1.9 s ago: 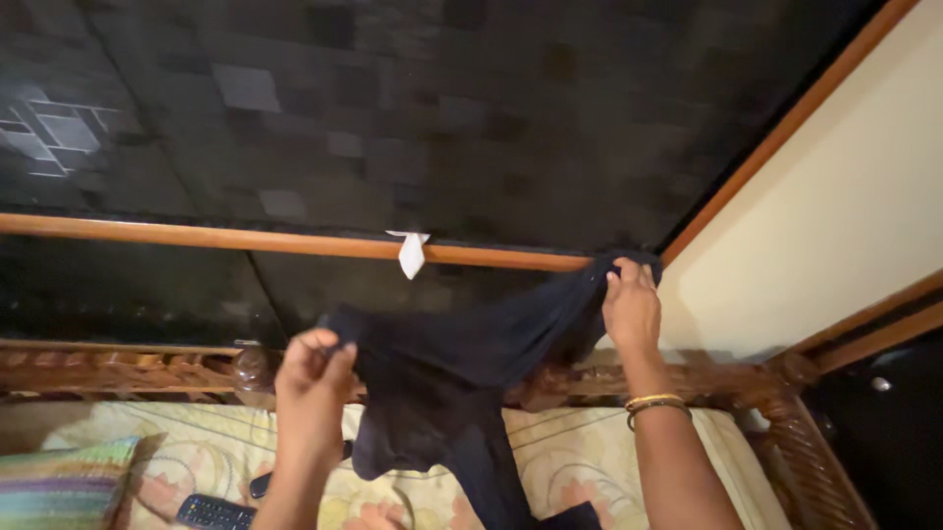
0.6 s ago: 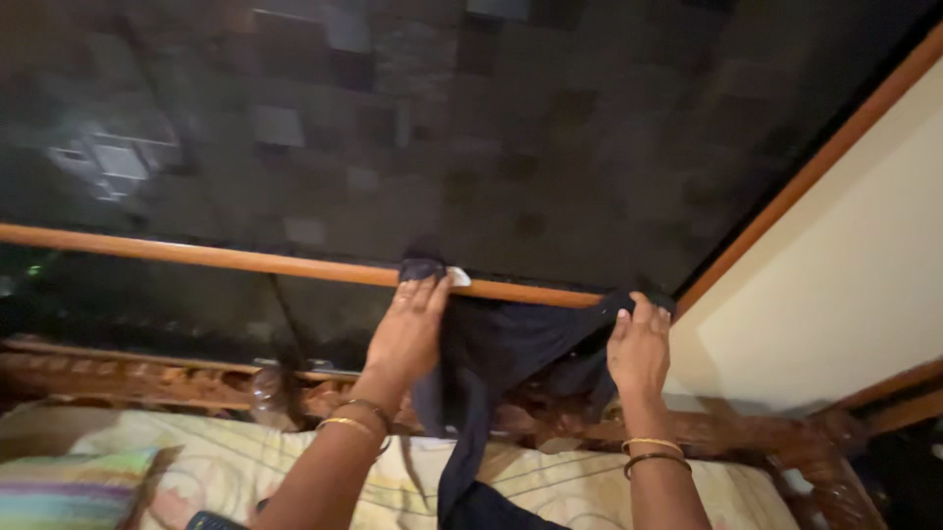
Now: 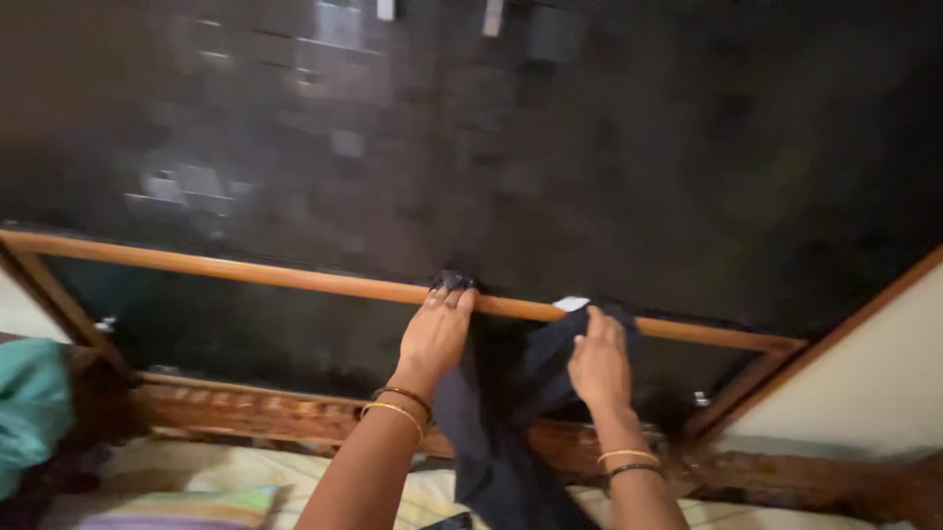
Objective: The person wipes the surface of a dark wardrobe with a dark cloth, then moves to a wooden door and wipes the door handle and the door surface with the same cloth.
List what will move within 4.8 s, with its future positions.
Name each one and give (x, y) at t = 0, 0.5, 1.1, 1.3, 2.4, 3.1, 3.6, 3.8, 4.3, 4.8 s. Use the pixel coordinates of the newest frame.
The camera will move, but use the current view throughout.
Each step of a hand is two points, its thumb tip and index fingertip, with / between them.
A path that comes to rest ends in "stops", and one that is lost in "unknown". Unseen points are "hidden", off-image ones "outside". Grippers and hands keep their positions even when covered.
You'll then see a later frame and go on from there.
dark navy cloth: (501, 390) (409, 388) (429, 393) (424, 406) (184, 364) (169, 378) (171, 358) (137, 350) outside outside
left hand: (459, 315)/(469, 284) (402, 320)/(426, 291) (407, 324)/(421, 285) (409, 326)/(420, 289) (159, 271)/(164, 256) (171, 324)/(165, 302) (114, 365)/(131, 352) (101, 350)/(132, 369) (83, 465)/(117, 418) outside
right hand: (579, 333)/(593, 302) (435, 319)/(439, 288) (453, 325)/(448, 292) (443, 335)/(437, 290) (204, 292)/(186, 273) (148, 292)/(133, 263) (250, 254)/(256, 235) (224, 280)/(221, 253) (318, 521)/(324, 435) outside

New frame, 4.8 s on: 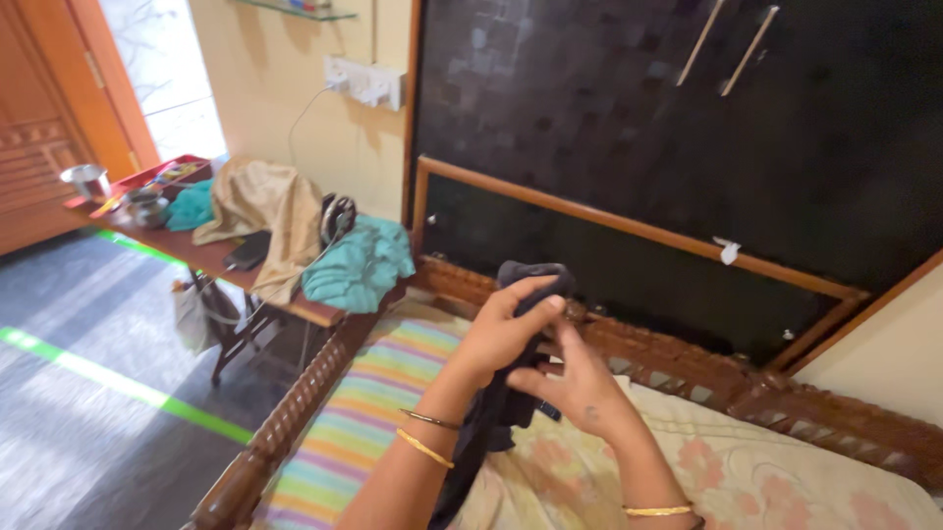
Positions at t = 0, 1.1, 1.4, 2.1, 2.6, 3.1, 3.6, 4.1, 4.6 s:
dark navy cloth: (498, 397) (253, 443) (302, 402) (313, 448) (250, 412) (235, 439) (160, 475) (181, 403) (210, 355)
left hand: (556, 303)/(560, 282) (218, 370)/(228, 329) (161, 400)/(169, 366) (122, 475)/(117, 453) (208, 430)/(170, 427) (149, 395)/(173, 390) (7, 388)/(34, 388) outside/(15, 386) (46, 339)/(71, 337)
right hand: (523, 367)/(535, 327) (286, 349)/(278, 341) (318, 331)/(314, 324) (316, 381)/(322, 386) (296, 333)/(261, 345) (275, 353)/(268, 336) (257, 431)/(265, 407) (301, 306)/(282, 300) (312, 275)/(302, 273)

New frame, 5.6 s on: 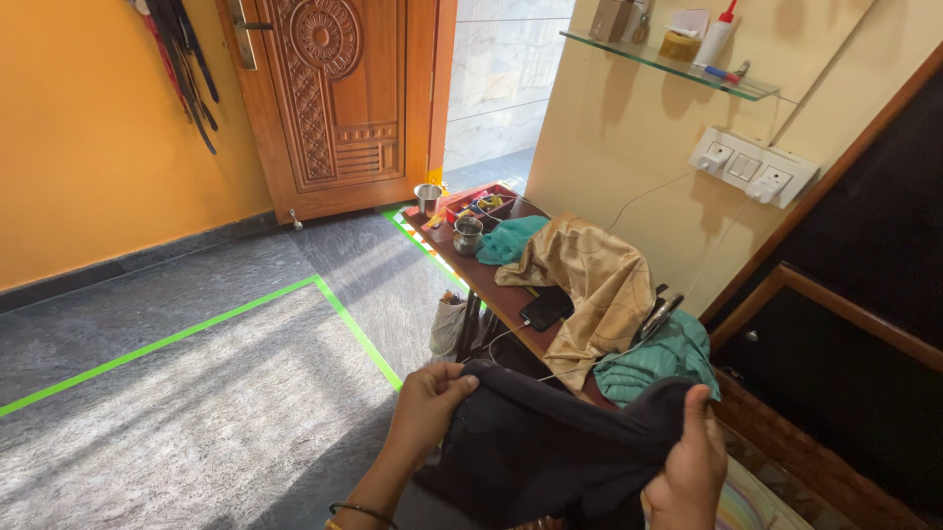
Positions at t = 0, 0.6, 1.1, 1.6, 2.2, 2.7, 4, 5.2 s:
dark navy cloth: (545, 449) (595, 405) (459, 299) (369, 319) (326, 247) (292, 188) (319, 96) (335, 76)
left hand: (473, 382)/(477, 377) (467, 396)/(472, 385) (413, 428)/(422, 378) (275, 336)/(282, 313) (232, 253)/(229, 237) (200, 200)/(192, 192) (264, 124)/(262, 117) (313, 73)/(298, 65)
right hand: (705, 386)/(676, 382) (773, 362)/(730, 375) (477, 247)/(524, 160) (453, 222)/(465, 201) (428, 207)/(413, 200) (385, 143)/(367, 135) (350, 66)/(353, 57) (358, 88)/(359, 81)

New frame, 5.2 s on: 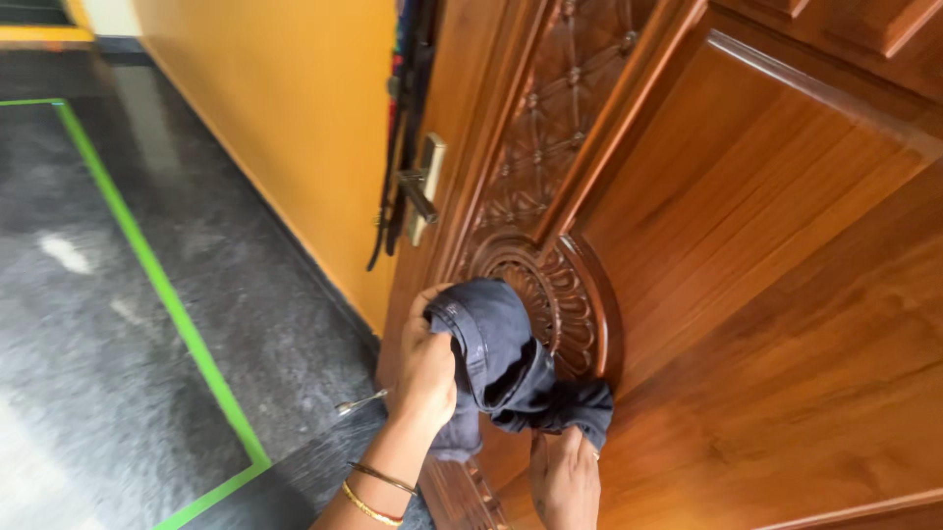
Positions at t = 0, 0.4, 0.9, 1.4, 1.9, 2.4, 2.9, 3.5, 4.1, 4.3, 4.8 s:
dark navy cloth: (508, 368) (430, 313) (439, 337) (446, 298) (471, 280) (478, 289) (468, 276) (462, 294) (417, 210) (404, 258) (414, 253)
carved wooden door: (619, 265) (619, 265) (619, 265) (619, 265) (619, 265) (587, 129) (585, 139) (647, 180) (585, 137) (565, 93) (570, 56)
left hand: (453, 323)/(452, 286) (355, 322)/(355, 301) (356, 300)/(354, 283) (378, 278)/(379, 257) (436, 243)/(451, 237) (422, 199)/(426, 203) (402, 201)/(403, 207) (349, 234)/(355, 238) (356, 267)/(342, 240) (365, 249)/(340, 219) (345, 238)/(331, 211)
right hand: (537, 429)/(561, 425) (516, 298)/(530, 271) (510, 343)/(537, 337) (481, 279)/(503, 265) (460, 294)/(491, 261) (491, 304)/(503, 269) (475, 283)/(495, 248) (452, 307)/(473, 278) (419, 151)/(466, 122) (410, 202)/(447, 174) (416, 176)/(452, 146)

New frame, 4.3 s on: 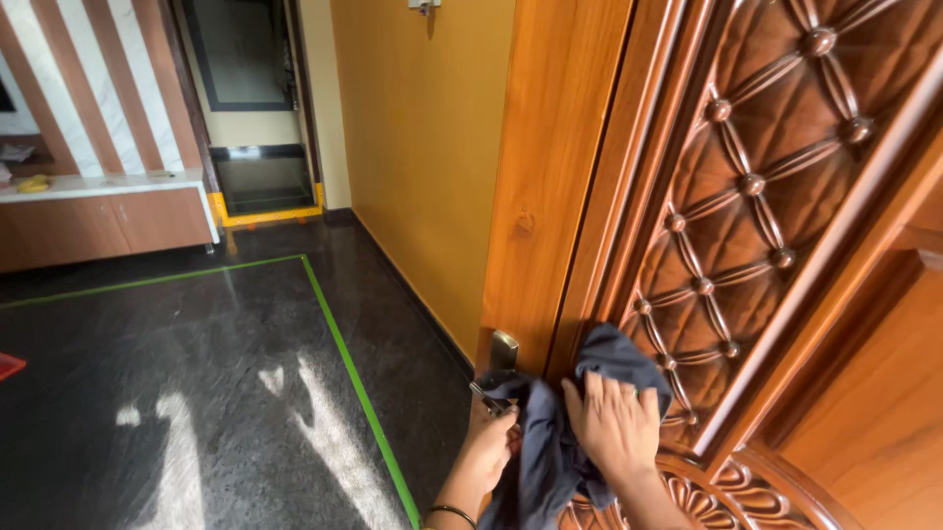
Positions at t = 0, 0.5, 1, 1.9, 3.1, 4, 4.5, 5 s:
dark navy cloth: (560, 434) (570, 430) (583, 442) (602, 428) (636, 452) (638, 446) (621, 418) (621, 415)
carved wooden door: (729, 324) (739, 325) (746, 337) (739, 324) (784, 365) (805, 367) (789, 360) (787, 353)
left hand: (518, 411)/(495, 379) (501, 405)/(488, 376) (502, 415)/(493, 387) (549, 413)/(546, 402) (541, 409)/(545, 425) (549, 402)/(552, 422) (549, 402)/(557, 417) (548, 406)/(564, 414)
right hand: (563, 376)/(598, 347) (569, 352)/(602, 321) (589, 364)/(607, 338) (603, 366)/(636, 345) (646, 384)/(696, 369) (647, 378)/(703, 373) (618, 338)/(672, 317) (629, 335)/(682, 313)

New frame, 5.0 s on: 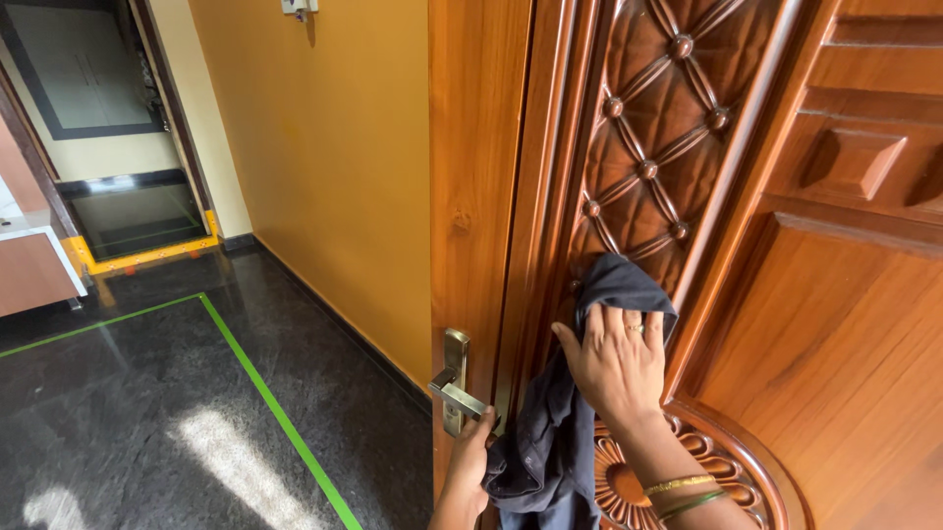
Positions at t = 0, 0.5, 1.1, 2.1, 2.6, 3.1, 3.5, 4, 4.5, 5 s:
dark navy cloth: (560, 405) (592, 372) (655, 345) (937, 452) outside outside outside outside (802, 248) (695, 352)
carved wooden door: (693, 317) (705, 317) (811, 327) (847, 309) outside (912, 267) stops
left hand: (488, 410)/(505, 416) (481, 409)/(495, 417) (557, 379)/(516, 355) (735, 457)/(717, 436) outside outside outside outside (810, 274)/(705, 179) (578, 232)/(561, 222)
right hand: (556, 324)/(601, 294) (597, 263)/(662, 230) (646, 229)/(732, 171) outside outside outside outside outside (888, 182)/outside (806, 276)/(800, 220)

